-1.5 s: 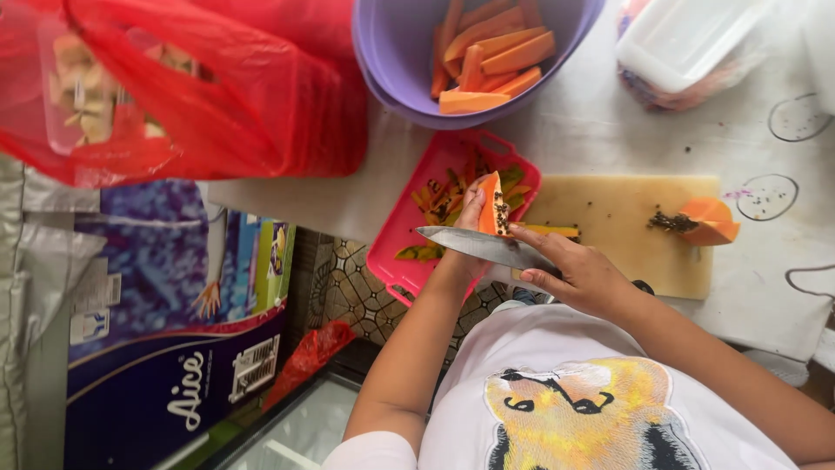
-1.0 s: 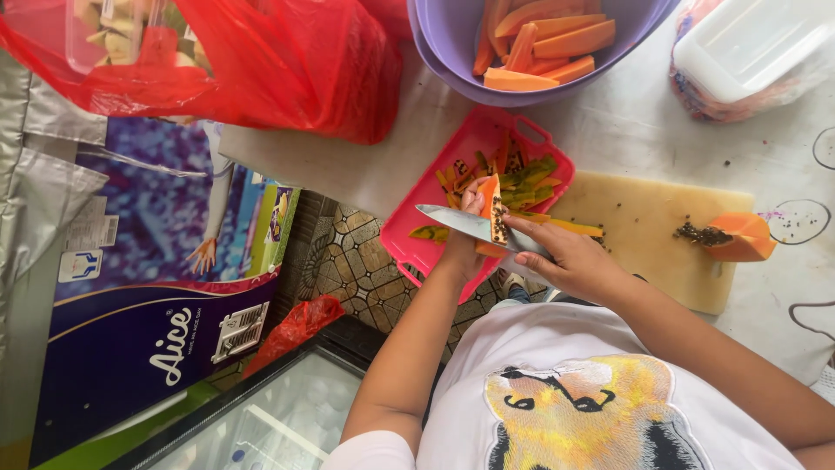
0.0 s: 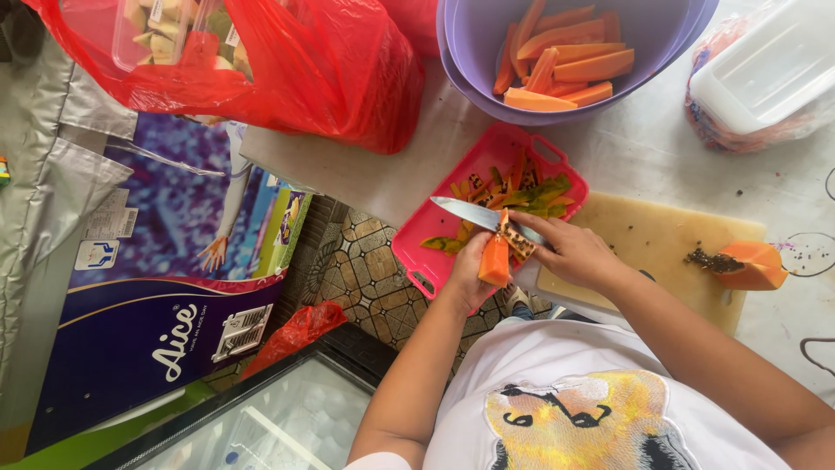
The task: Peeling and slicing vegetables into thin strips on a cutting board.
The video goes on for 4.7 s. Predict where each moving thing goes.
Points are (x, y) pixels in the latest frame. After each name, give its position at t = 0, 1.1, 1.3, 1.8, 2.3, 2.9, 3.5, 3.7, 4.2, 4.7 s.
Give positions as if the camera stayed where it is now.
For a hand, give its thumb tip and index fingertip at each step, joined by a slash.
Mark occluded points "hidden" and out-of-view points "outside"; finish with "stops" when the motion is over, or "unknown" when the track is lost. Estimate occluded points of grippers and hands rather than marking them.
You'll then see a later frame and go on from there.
black-handled kitchen knife: (515, 228) (477, 260) (478, 258) (482, 253) (490, 236) (489, 244) (476, 264) (479, 255) (490, 238) (490, 234)
papaya slice: (496, 256) (465, 238) (466, 239) (471, 236) (482, 247) (465, 243) (462, 236) (463, 233) (468, 236) (468, 245)
left hand: (491, 231)/(504, 234) (442, 208)/(456, 205) (445, 213)/(457, 211) (454, 213)/(467, 211) (464, 209)/(481, 209) (453, 214)/(464, 207) (448, 209)/(460, 204) (452, 209)/(465, 204) (462, 212)/(474, 208) (459, 214)/(473, 210)
right hand: (527, 242)/(510, 213) (491, 275)/(477, 249) (491, 276)/(477, 248) (488, 268)/(476, 239) (484, 243)/(477, 215) (486, 241)/(484, 229) (484, 275)/(470, 244) (483, 269)/(470, 237) (488, 251)/(477, 218) (488, 244)/(477, 216)

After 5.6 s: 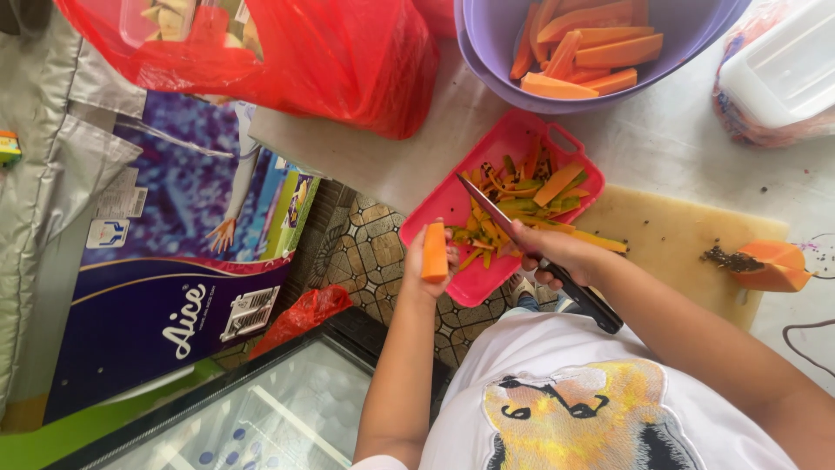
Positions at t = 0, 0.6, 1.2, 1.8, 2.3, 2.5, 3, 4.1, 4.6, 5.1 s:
black-handled kitchen knife: (528, 244) (705, 253) (778, 263) (796, 290) outside (699, 233) (541, 248) (506, 258) (513, 246) (534, 250)
papaya slice: (434, 251) (601, 50) hidden hidden hidden hidden hidden hidden hidden hidden
papaya wedge: (771, 277) (771, 277) (750, 276) (755, 291) (762, 312) (649, 261) (493, 222) (494, 240) (496, 249) (473, 253)
left hand: (427, 227)/(439, 222) (610, 48)/outside (732, 277)/(761, 259) (729, 264)/(784, 253) (719, 226)/(720, 230) (681, 206)/(707, 238) (491, 197)/(500, 191) (480, 215)/(504, 221) (488, 222)/(507, 226) (462, 231)/(473, 219)
right hand: (512, 221)/(519, 251) (689, 274)/(721, 230) (740, 297)/(773, 272) (750, 306)/(775, 285) (750, 324)/(758, 292) (656, 271)/(662, 238) (544, 262)/(541, 222) (511, 275)/(501, 241) (509, 261)/(502, 226) (521, 216)/(515, 251)

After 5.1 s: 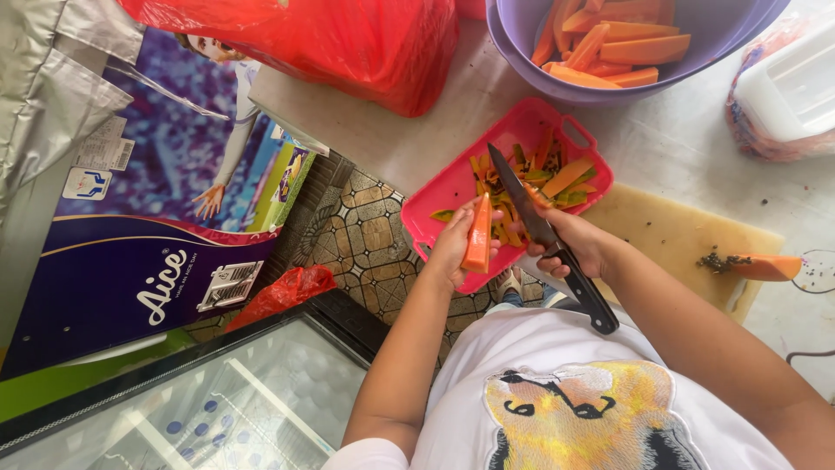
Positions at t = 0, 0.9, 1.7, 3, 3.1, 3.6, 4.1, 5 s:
black-handled kitchen knife: (543, 236) (491, 255) (487, 242) (516, 225) (522, 233) (480, 260) (479, 264) (496, 232)
papaya wedge: (479, 235) (477, 220) (476, 213) (476, 235) (472, 231) (466, 219) (466, 220) (478, 238)
left hand: (470, 212)/(482, 201) (469, 195)/(481, 191) (460, 183)/(475, 182) (472, 203)/(485, 203) (460, 205)/(475, 203) (460, 190)/(472, 198) (457, 192)/(473, 204) (471, 199)/(484, 198)
right hand: (534, 201)/(524, 237) (495, 269)/(485, 229) (494, 257)/(481, 223) (502, 189)/(509, 234) (508, 211)/(508, 228) (486, 275)/(473, 239) (485, 279)/(474, 237) (499, 248)/(491, 210)

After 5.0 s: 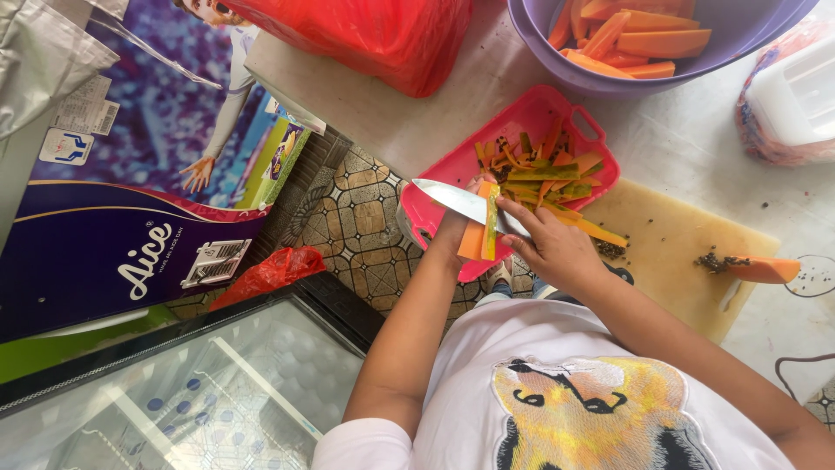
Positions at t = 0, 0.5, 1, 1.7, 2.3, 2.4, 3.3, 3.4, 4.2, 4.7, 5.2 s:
black-handled kitchen knife: (502, 219) (510, 209) (550, 165) (711, 299) (806, 345) (786, 334) (565, 218) (547, 228) (518, 216) (516, 217) (523, 205)
papaya wedge: (479, 226) (474, 235) (432, 235) outside hidden hidden (599, 27) stops
papaya wedge: (765, 270) (765, 270) (765, 270) (765, 270) (705, 243) (687, 237) (516, 178) (510, 190) (503, 198) (496, 199) (497, 208)
left hand: (476, 185)/(489, 185) (492, 194)/(502, 192) (439, 201)/(454, 200) outside (705, 259)/(701, 253) (691, 249)/(691, 245) (505, 155)/(529, 167) (496, 170)/(521, 180) (485, 153)/(529, 173) (485, 161)/(501, 163) (494, 173)/(507, 170)
right hand: (505, 236)/(498, 197) (505, 225)/(504, 186) (543, 191)/(525, 163) (689, 319)/(736, 302) (771, 356)/(829, 360) (755, 349)/(806, 349) (574, 247)/(573, 207) (550, 249)/(546, 207) (523, 234)/(514, 196) (521, 233)/(508, 200) (527, 222)/(518, 186)

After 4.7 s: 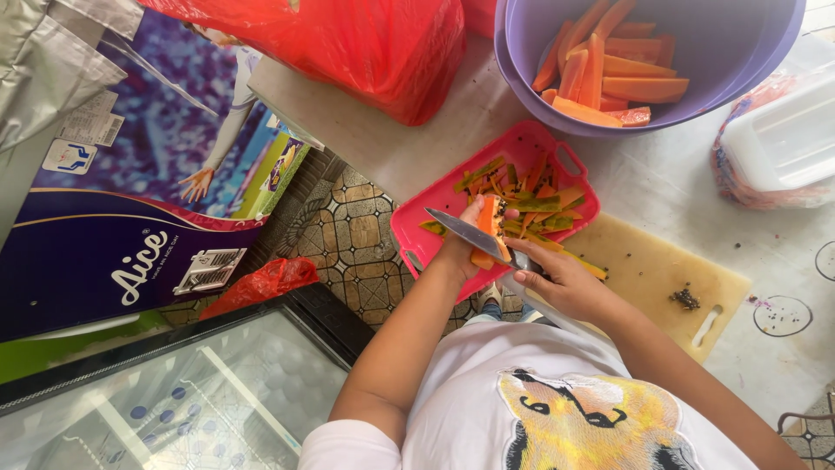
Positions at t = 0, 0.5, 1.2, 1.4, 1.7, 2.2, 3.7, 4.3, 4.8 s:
black-handled kitchen knife: (506, 255) (513, 241) (533, 254) (530, 255) (527, 253) (527, 256) (500, 243) (491, 241) (503, 223)
papaya wedge: (488, 232) (489, 240) (469, 252) (463, 256) (477, 256) (467, 229) (485, 245) (476, 239) (479, 248)
left hand: (479, 195)/(495, 197) (488, 206)/(501, 203) (455, 211)/(468, 214) (471, 214)/(468, 218) (492, 211)/(488, 207) (461, 184)/(484, 184) (477, 203)/(493, 202) (470, 198)/(479, 199) (476, 202)/(493, 200)
right hand: (510, 271)/(499, 236) (516, 259)/(510, 223) (528, 216)/(507, 262) (518, 234)/(514, 245) (512, 244)/(515, 228) (512, 250)/(506, 217) (496, 250)/(486, 219) (490, 253)/(483, 217) (494, 234)/(490, 203)

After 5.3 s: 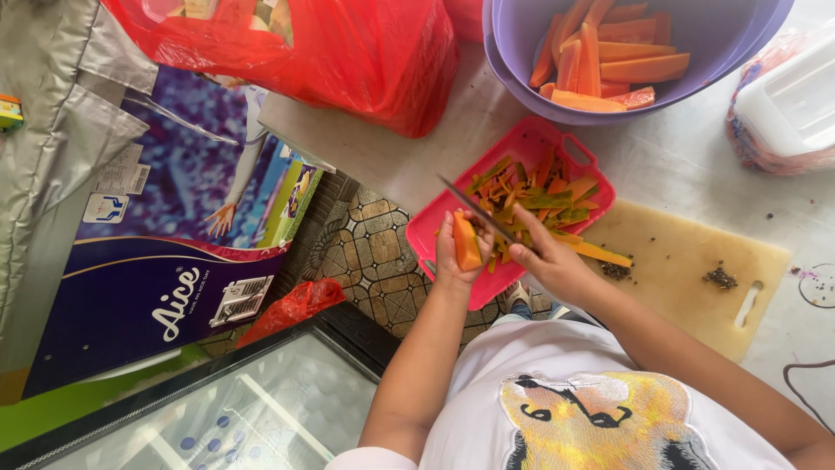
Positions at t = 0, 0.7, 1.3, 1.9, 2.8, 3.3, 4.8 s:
black-handled kitchen knife: (515, 242) (493, 254) (497, 252) (503, 236) (530, 230) (481, 274) (517, 237)
papaya wedge: (466, 242) (477, 216) (479, 209) (489, 227) (485, 246) (464, 234) (477, 254)
left hand: (451, 211)/(461, 209) (462, 185)/(472, 179) (461, 181)/(486, 180) (472, 194)/(492, 186) (475, 208)/(497, 215) (455, 206)/(473, 220) (473, 216)/(495, 233)
right hand: (511, 242)/(513, 205) (497, 272)/(488, 235) (500, 268)/(491, 226) (510, 255)/(500, 215) (521, 214)/(521, 234) (487, 288)/(478, 251) (512, 233)/(505, 215)

